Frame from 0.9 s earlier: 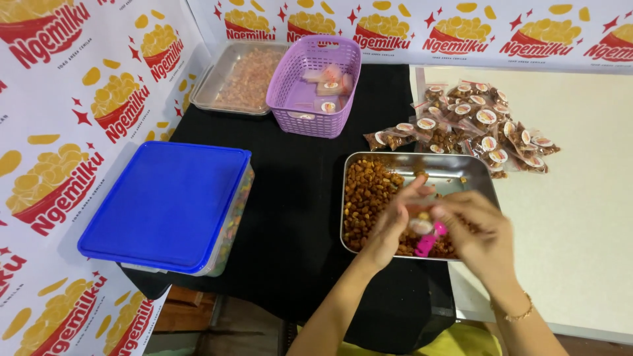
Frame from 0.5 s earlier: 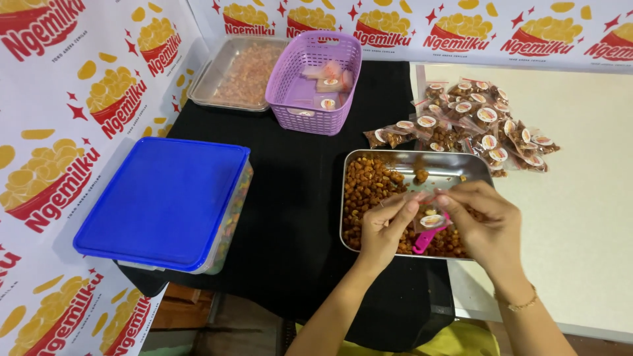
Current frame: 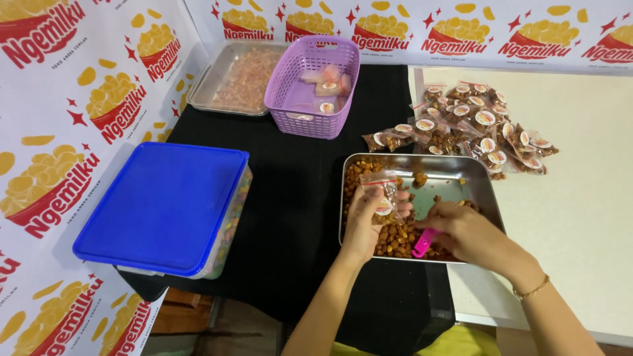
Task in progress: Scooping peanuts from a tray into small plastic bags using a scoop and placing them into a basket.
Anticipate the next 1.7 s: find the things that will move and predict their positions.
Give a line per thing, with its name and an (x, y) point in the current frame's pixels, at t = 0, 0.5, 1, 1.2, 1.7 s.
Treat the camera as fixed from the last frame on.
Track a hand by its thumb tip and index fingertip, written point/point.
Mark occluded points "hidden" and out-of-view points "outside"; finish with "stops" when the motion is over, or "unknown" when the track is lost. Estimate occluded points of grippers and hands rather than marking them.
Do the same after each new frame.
small clear zip bag of peanuts with round sticker: (381, 198) (380, 204) (384, 206) (385, 207) (391, 215)
pink plastic scoop: (428, 238) (432, 233) (447, 212) (453, 209) (460, 179)
left hand: (383, 190)/(389, 184) (395, 204)/(395, 194) (405, 210)/(400, 198) (408, 212)/(400, 200) (413, 217)/(399, 193)
right hand: (428, 234)/(414, 227) (429, 240)/(422, 234) (453, 204)/(452, 199) (463, 200)/(461, 192) (474, 167)/(475, 162)

